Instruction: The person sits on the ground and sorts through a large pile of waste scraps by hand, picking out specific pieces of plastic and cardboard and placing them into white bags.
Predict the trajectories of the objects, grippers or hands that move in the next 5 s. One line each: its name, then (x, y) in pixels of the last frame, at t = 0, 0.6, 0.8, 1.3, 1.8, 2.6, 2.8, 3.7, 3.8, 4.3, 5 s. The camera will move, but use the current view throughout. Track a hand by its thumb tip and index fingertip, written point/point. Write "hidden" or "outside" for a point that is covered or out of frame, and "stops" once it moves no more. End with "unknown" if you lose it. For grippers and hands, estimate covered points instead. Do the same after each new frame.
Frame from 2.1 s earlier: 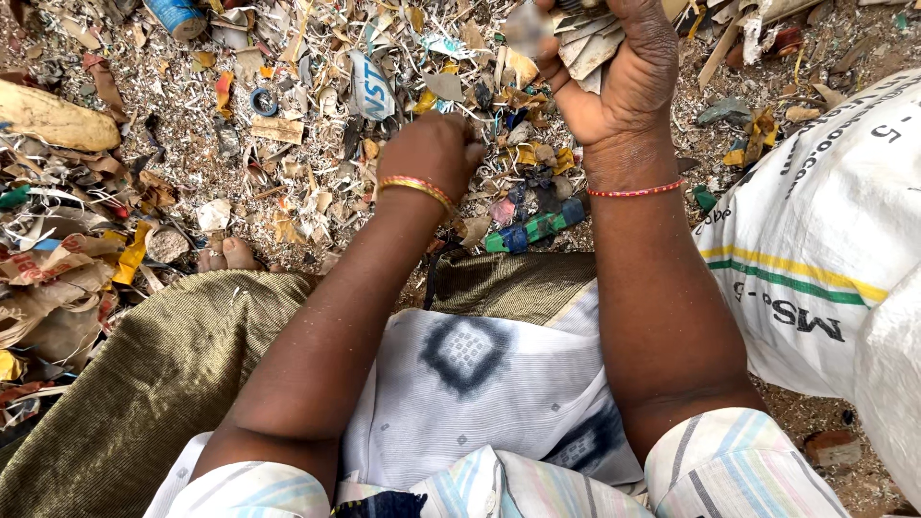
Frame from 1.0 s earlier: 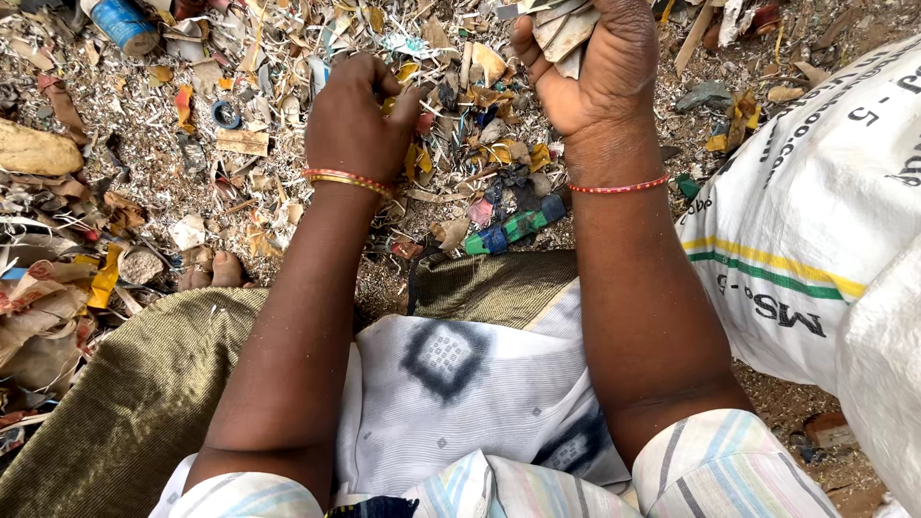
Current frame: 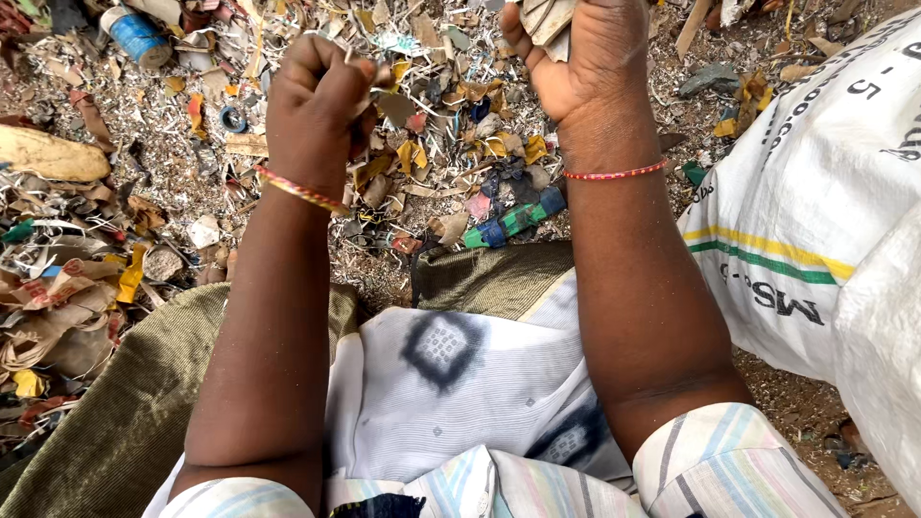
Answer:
bunch of gray and beige plastic scraps: hidden (514, 43) (521, 45) (465, 76) (431, 77) (432, 76) (442, 73) (475, 63) (480, 63) (491, 61) (485, 69)
small flat gray plastic shard: (394, 107) (378, 88) (372, 83) (360, 68) (347, 41) hidden hidden hidden hidden hidden hidden
small beige plastic shard: hidden (465, 140) (472, 139) (364, 120) hidden hidden hidden hidden hidden hidden hidden
left hand: (358, 59)/(343, 70) (391, 126)/(384, 134) (473, 155)/(464, 139) (345, 68)/(369, 73) (340, 51)/(363, 56) (444, 60)/(423, 32) (502, 76)/(481, 16) (460, 160)/(461, 138) (448, 165)/(453, 141) (366, 121)/(353, 115) (363, 130)/(345, 122)

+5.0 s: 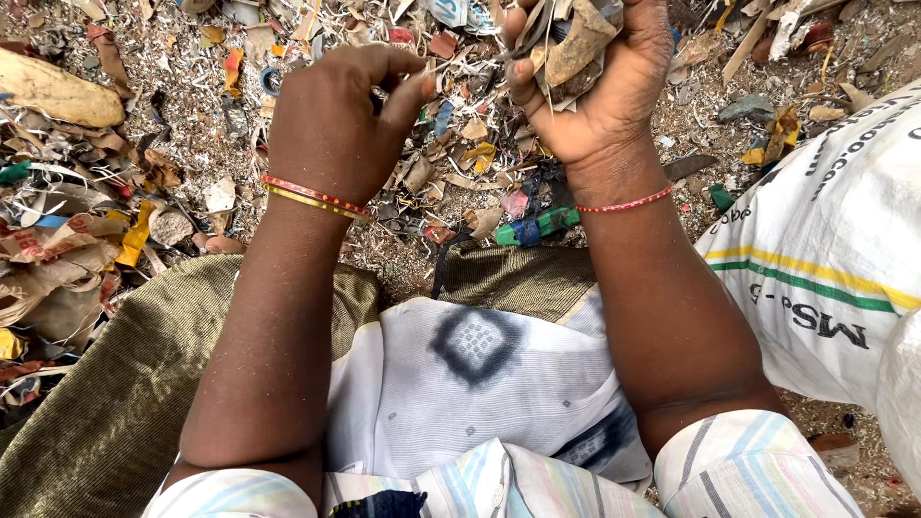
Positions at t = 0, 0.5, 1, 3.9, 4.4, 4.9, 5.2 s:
bunch of gray and beige plastic scraps: (573, 46) (570, 43) (568, 45) hidden hidden (604, 35) (605, 41)
left hand: (435, 93)/(413, 82) (389, 107)/(386, 88) (416, 185)/(408, 152) (404, 103)/(414, 89) (462, 85)/(442, 90) outside outside

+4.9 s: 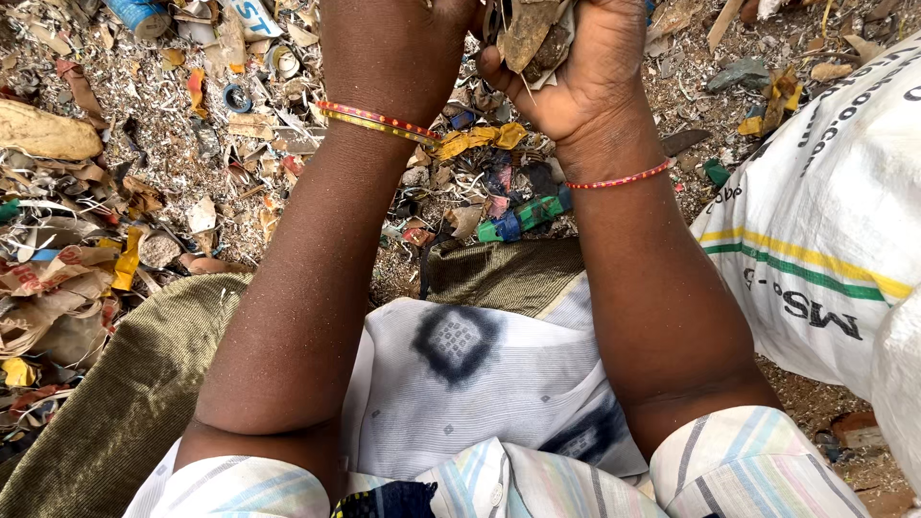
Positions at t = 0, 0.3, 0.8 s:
left hand: outside outside/(424, 3) (368, 107)/(367, 94)

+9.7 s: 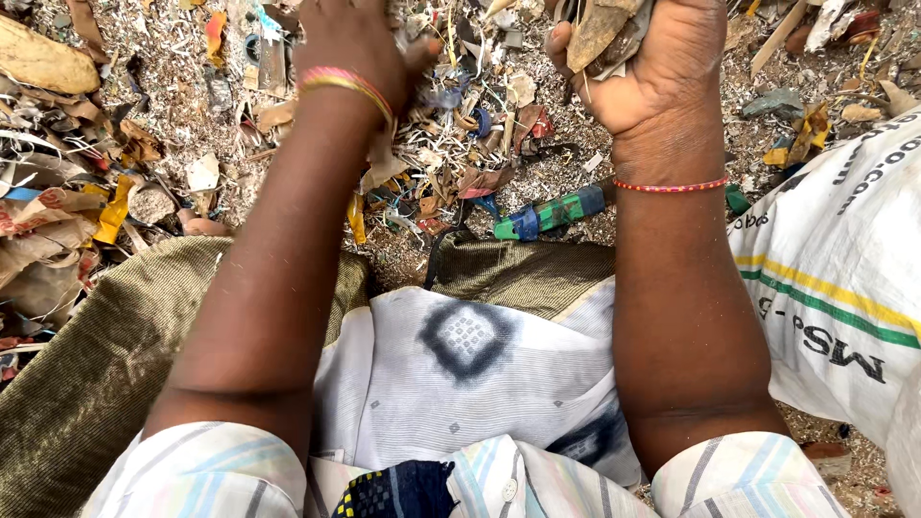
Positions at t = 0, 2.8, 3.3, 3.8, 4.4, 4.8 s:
bunch of gray and beige plastic scraps: (604, 32) (597, 49) (589, 56) (592, 61) (600, 33) (590, 38)
long cream plastic shard: hidden hidden (495, 23) (494, 42) (524, 8) (507, 6)
right hand: outside outside outside outside/(594, 5) outside outside

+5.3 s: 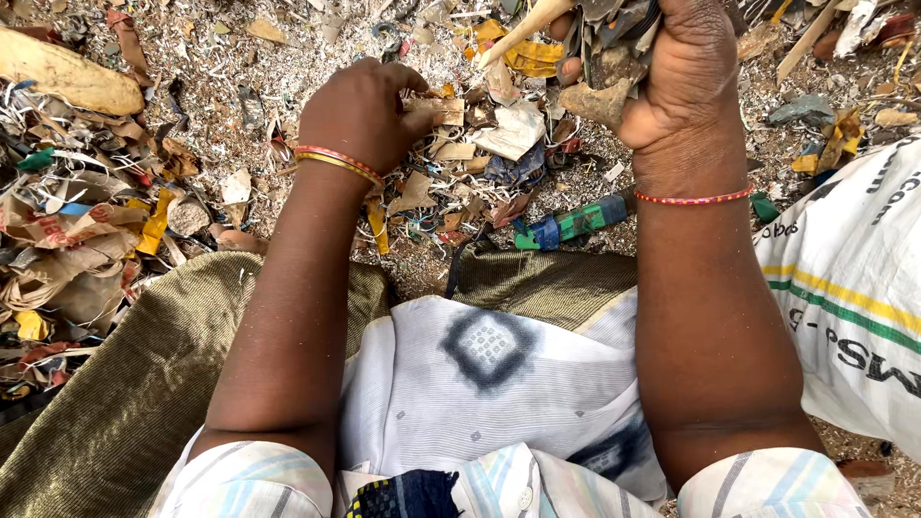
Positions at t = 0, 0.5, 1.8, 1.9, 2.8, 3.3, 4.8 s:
bunch of gray and beige plastic scraps: (610, 55) (573, 83) outside outside outside stops
long cream plastic shard: (521, 32) (508, 71) outside outside outside stops
flat tan rectangular scrap: (436, 111) (476, 51) hidden hidden hidden hidden hidden
left hand: (438, 105)/(412, 96) (451, 31)/(444, 44) unknown
right hand: outside outside/(562, 14) outside outside outside (432, 285)/(421, 240) (444, 102)/(438, 100)

